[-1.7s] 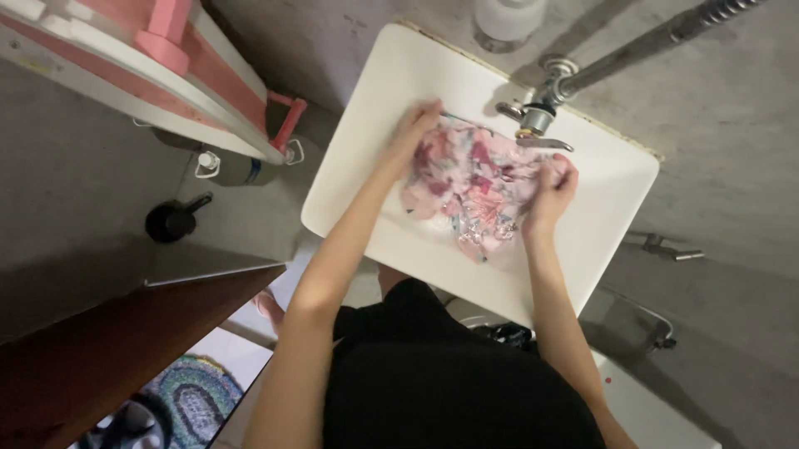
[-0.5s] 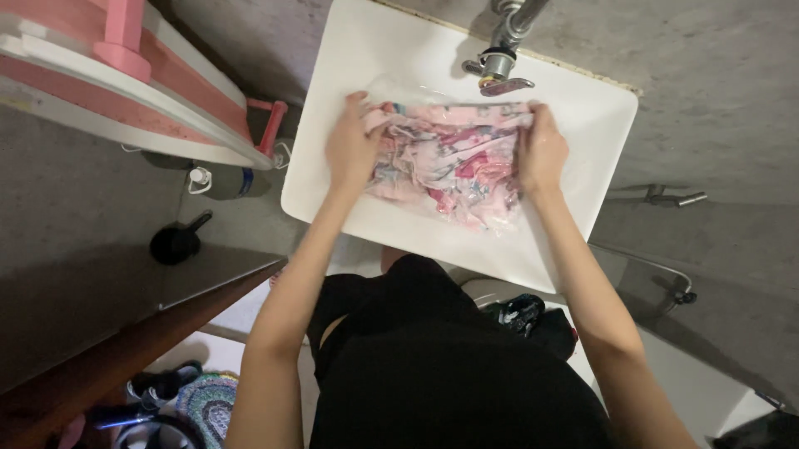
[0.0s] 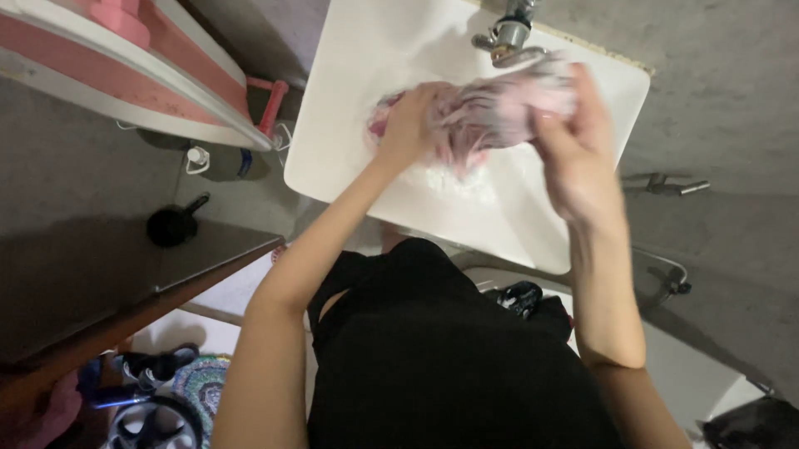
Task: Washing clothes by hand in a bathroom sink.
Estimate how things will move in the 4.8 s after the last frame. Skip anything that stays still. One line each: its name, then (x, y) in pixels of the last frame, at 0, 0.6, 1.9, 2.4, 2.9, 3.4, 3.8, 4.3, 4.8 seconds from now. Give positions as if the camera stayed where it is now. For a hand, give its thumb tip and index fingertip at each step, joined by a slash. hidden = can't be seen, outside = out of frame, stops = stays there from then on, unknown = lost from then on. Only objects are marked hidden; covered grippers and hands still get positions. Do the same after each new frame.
pink floral garment: (481, 115) (466, 120) (445, 108) (485, 182) (388, 130) (419, 161) (561, 223) (525, 358) (513, 340)
left hand: (455, 136)/(450, 84) (425, 90)/(461, 79) (444, 35)/(456, 53) (514, 168)/(511, 169) (415, 131)/(415, 133) (428, 158)/(423, 165) (579, 203)/(606, 178) (510, 329)/(527, 339) (526, 263)/(539, 261)
right hand: (535, 105)/(534, 70) (509, 120)/(460, 107) (440, 173)/(436, 157) (501, 138)/(480, 122) (399, 147)/(405, 149) (384, 220)/(390, 194) (581, 243)/(585, 241) (528, 386)/(534, 390) (565, 218)/(579, 201)

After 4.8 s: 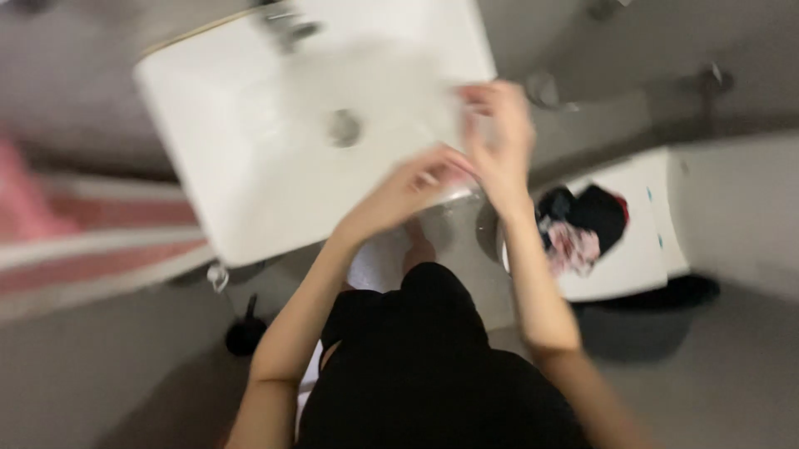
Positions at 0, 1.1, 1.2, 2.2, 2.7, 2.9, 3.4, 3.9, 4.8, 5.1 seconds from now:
chrome faucet lever: (297, 34) (297, 34) (295, 29) (276, 41) (300, 27) (312, 13) (312, 13) hidden hidden hidden
left hand: (456, 184)/(470, 174) (314, 148)/(302, 132) (305, 137)/(295, 121) (261, 34)/(280, 15) (332, 134)/(312, 98) (332, 157)/(293, 123) (252, 344)/(217, 358) (284, 389)/(260, 400) outside outside
right hand: (466, 119)/(461, 96) (318, 49)/(307, 11) (309, 11)/(300, 6) (222, 82)/(222, 72) (280, 22)/(268, 13) (334, 81)/(333, 46) (231, 292)/(202, 297) outside outside outside

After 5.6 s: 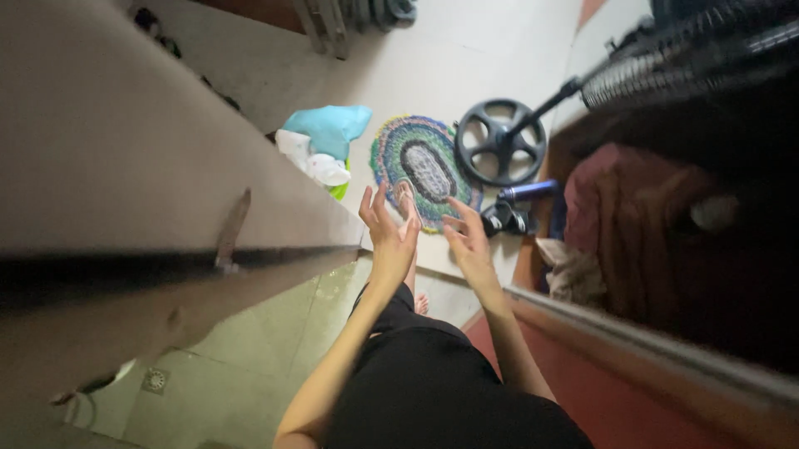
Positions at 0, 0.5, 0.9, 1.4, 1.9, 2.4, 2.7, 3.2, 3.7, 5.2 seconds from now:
black garment with white patch: hidden hidden hidden outside outside outside outside (378, 7) (378, 42) outside
black underwear with pink waistband: hidden hidden hidden hidden hidden hidden outside outside (418, 38) outside
left hand: (414, 222)/(381, 184) (377, 10)/outside outside outside outside outside outside (374, 5)/(362, 8) (382, 47)/(369, 44) outside
right hand: (447, 230)/(453, 200) (409, 18)/outside outside outside outside outside outside (426, 18)/(421, 20) (419, 60)/(418, 64) outside

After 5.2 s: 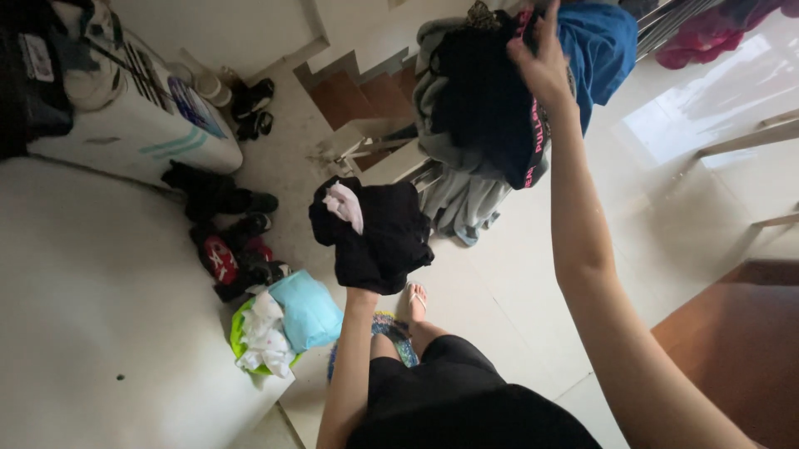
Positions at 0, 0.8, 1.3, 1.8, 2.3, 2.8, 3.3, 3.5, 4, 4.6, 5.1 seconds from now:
black garment with white patch: (372, 232) (259, 386) outside outside outside outside outside outside outside outside outside
left hand: (360, 243)/(370, 230) (249, 412)/(257, 384) outside outside outside outside outside outside outside outside outside
right hand: (514, 50)/(554, 5) (281, 382)/(276, 359) outside outside outside outside outside outside outside outside outside

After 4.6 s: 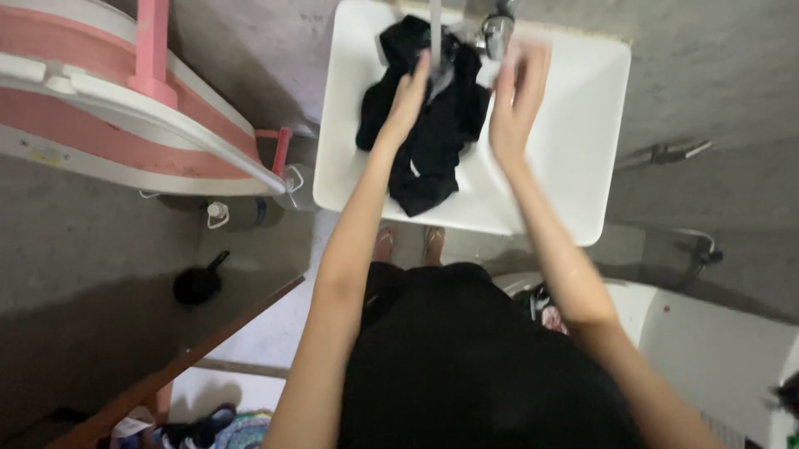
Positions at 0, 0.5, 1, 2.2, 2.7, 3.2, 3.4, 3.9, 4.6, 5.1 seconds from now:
black garment with white patch: (424, 115) (440, 115) (450, 114) (457, 122) (450, 93) (444, 103) (440, 105) (451, 110) stops
left hand: (428, 60)/(438, 75) (413, 78)/(418, 76) (397, 48)/(382, 57) (438, 142)/(443, 111) (422, 45)/(422, 39) (410, 56)/(412, 53) (423, 59)/(426, 70) (531, 122)/(540, 73) (659, 395)/(707, 398) outside
right hand: (498, 64)/(494, 55) (432, 82)/(437, 81) (532, 51)/(533, 70) (462, 165)/(477, 123) (464, 74)/(474, 68) (441, 48)/(444, 44) (448, 46)/(447, 39) (537, 131)/(552, 119) outside outside

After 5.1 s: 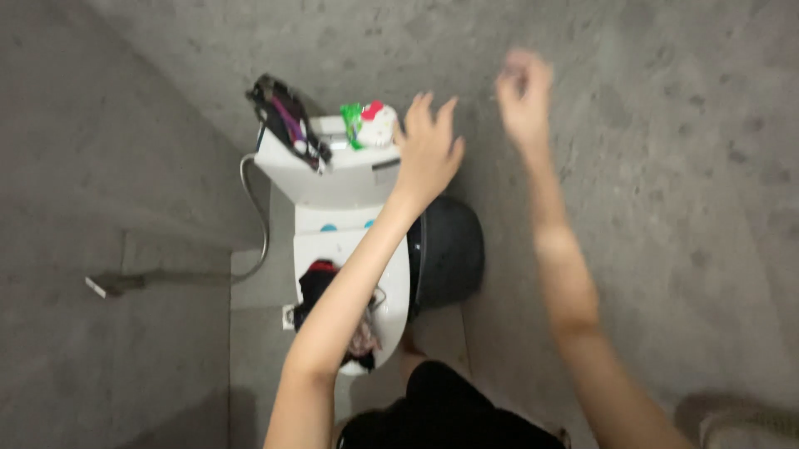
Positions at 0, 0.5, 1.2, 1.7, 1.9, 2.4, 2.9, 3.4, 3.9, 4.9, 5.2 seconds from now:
purple bottle: hidden outside outside (258, 285) outside outside (79, 399) (13, 383) outside outside (349, 290)
green bottle cap: hidden hidden hidden (220, 218) outside outside outside outside outside outside (382, 223)
left hand: (459, 141)/(450, 97) outside outside (170, 265)/(118, 217) outside outside outside outside outside outside (351, 312)/(334, 233)

